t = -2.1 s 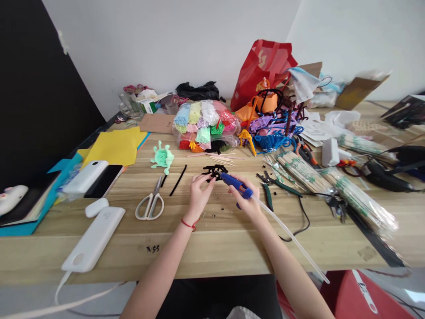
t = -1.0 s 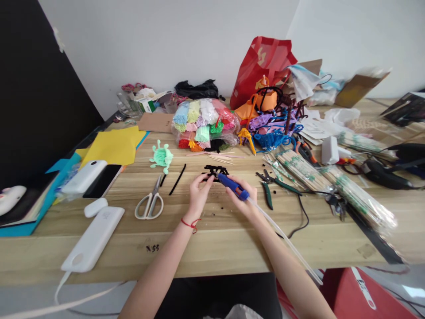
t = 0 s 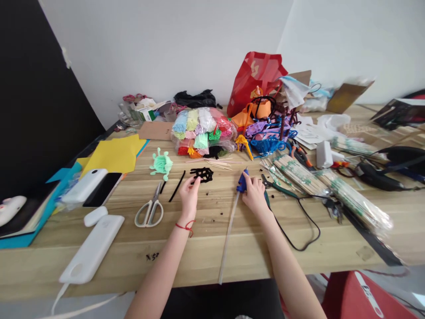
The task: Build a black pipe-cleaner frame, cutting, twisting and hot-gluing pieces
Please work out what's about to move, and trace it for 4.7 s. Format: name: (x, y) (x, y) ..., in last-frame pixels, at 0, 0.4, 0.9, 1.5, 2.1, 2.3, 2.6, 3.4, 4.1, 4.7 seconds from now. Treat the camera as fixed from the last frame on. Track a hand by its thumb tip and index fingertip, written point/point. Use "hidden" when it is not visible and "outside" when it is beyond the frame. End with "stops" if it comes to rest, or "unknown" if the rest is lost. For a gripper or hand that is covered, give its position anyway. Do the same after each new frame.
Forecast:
black pipe-cleaner frame: (202, 175) (217, 178) (224, 181) (224, 180) (223, 180) (223, 180) (226, 176) (239, 178) (235, 176) (232, 177)
left hand: (201, 179)/(199, 177) (213, 185)/(213, 181) (221, 190)/(222, 187) (222, 191)/(222, 188) (224, 193)/(220, 183) (222, 192)/(221, 186) (212, 185)/(210, 180) (209, 185)/(207, 187) (206, 182)/(203, 194) (218, 190)/(219, 189)
right hand: (248, 192)/(244, 174) (233, 185)/(230, 181) (229, 187)/(231, 187) (228, 187)/(230, 186) (230, 186)/(228, 187) (230, 186)/(228, 185) (231, 186)/(231, 183) (236, 188)/(240, 180) (234, 187)/(236, 178) (231, 187)/(236, 180)

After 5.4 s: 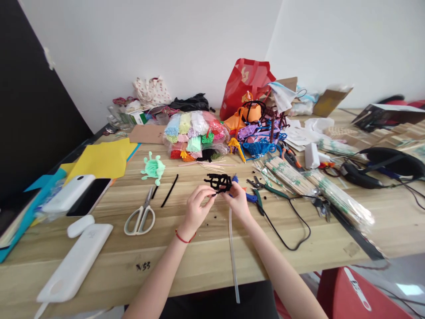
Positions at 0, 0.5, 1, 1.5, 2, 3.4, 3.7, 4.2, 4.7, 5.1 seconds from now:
black pipe-cleaner frame: (219, 183) (217, 183) (216, 184) (215, 185) (216, 187) (234, 190) (236, 190) (232, 190) (229, 191) (221, 196)
left hand: (215, 198)/(216, 196) (214, 196)/(214, 193) (213, 196)/(211, 194) (211, 193)/(207, 186) (212, 194)/(207, 186) (204, 192)/(203, 193) (202, 188)/(203, 187) (208, 191)/(211, 190) stops
right hand: (221, 193)/(223, 188) (220, 194)/(223, 188) (218, 195)/(221, 190) (219, 193)/(217, 188) (219, 193)/(218, 189) (240, 179)/(231, 178) (240, 179)/(229, 179) (239, 179)/(228, 181) (236, 180)/(226, 183) (228, 185)/(222, 185)

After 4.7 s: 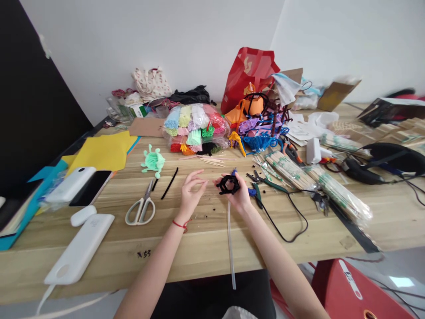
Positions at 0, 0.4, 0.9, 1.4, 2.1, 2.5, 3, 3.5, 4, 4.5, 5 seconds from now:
black pipe-cleaner frame: (228, 184) (220, 189) (213, 199) (217, 201) (205, 182) (208, 184) (206, 182) (213, 186) (205, 180) (206, 181) (196, 176)
left hand: (206, 183)/(208, 183) (205, 182)/(209, 181) (208, 184)/(209, 182) (223, 213)/(227, 193) (208, 188)/(200, 168) (204, 182)/(202, 170) (197, 176)/(200, 170) (207, 182)/(208, 174) (194, 174)/(199, 170) (198, 177)/(198, 171) (190, 174)/(185, 168)
right hand: (235, 173)/(225, 176) (227, 178)/(221, 178) (221, 185)/(217, 177) (230, 180)/(225, 175) (226, 182)/(227, 170) (222, 182)/(223, 182) (229, 179)/(230, 178) (221, 183)/(220, 187) (229, 178)/(231, 185) (210, 193)/(211, 193) (219, 186)/(220, 194)

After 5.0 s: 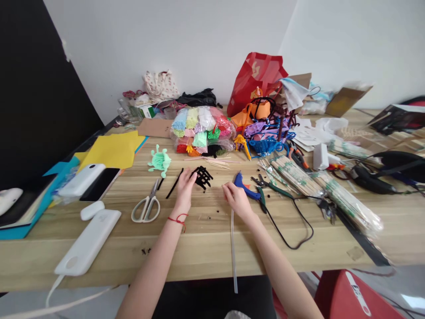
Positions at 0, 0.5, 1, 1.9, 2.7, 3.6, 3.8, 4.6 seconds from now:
black pipe-cleaner frame: (202, 177) (197, 180) (193, 179) stops
left hand: (197, 175)/(191, 169) (205, 183)/(207, 179) (220, 198)/(231, 187) (218, 188)/(220, 188) (217, 196)/(214, 196) (205, 187)/(204, 184) (180, 178)/(177, 172) (177, 182)/(175, 180)
right hand: (224, 188)/(225, 196) (219, 191)/(218, 190) (226, 185)/(227, 193) (221, 189)/(224, 192) (220, 195)/(215, 194) (218, 197)/(216, 198) (203, 225)/(197, 224) (227, 186)/(222, 181)

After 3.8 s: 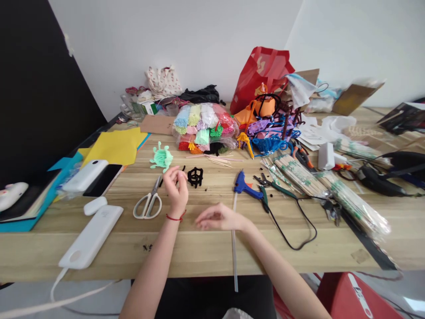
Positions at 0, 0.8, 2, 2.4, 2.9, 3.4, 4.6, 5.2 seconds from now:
left hand: (182, 175)/(179, 169) (179, 179)/(176, 177) (222, 190)/(222, 192) (210, 184)/(216, 177) (218, 189)/(221, 177) (211, 183)/(211, 207) (223, 194)/(224, 197) (206, 180)/(209, 179)
right hand: (204, 223)/(198, 222) (229, 184)/(224, 180) (255, 172)/(224, 167) (270, 171)/(246, 162) (269, 170)/(244, 161) (257, 175)/(238, 170) (260, 173)/(245, 170) (274, 173)/(263, 165)

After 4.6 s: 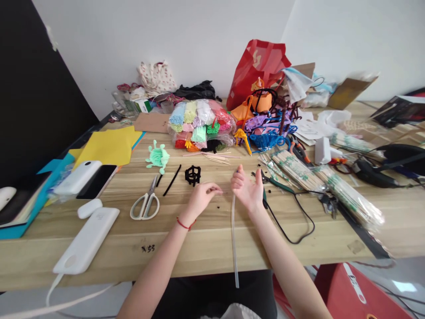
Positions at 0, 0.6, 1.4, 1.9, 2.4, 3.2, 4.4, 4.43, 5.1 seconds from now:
long black pipe cleaner: (172, 180) (172, 180) (209, 167) (219, 183) (203, 165) (226, 182) (220, 187) (220, 187) (216, 184)
left hand: (222, 192)/(222, 194) (203, 178)/(207, 177) (200, 179)/(200, 177) (213, 187)/(215, 187) (194, 176)/(195, 175) (225, 209)/(221, 177) (210, 182)/(211, 185) (209, 181)/(209, 184) (207, 180)/(207, 180)
right hand: (258, 169)/(242, 166) (272, 169)/(260, 161) (227, 185)/(225, 175) (226, 183)/(227, 183) (221, 185)/(217, 189) (229, 178)/(227, 180) (223, 186)/(220, 184) (223, 187)/(219, 185) (220, 187)/(216, 182)

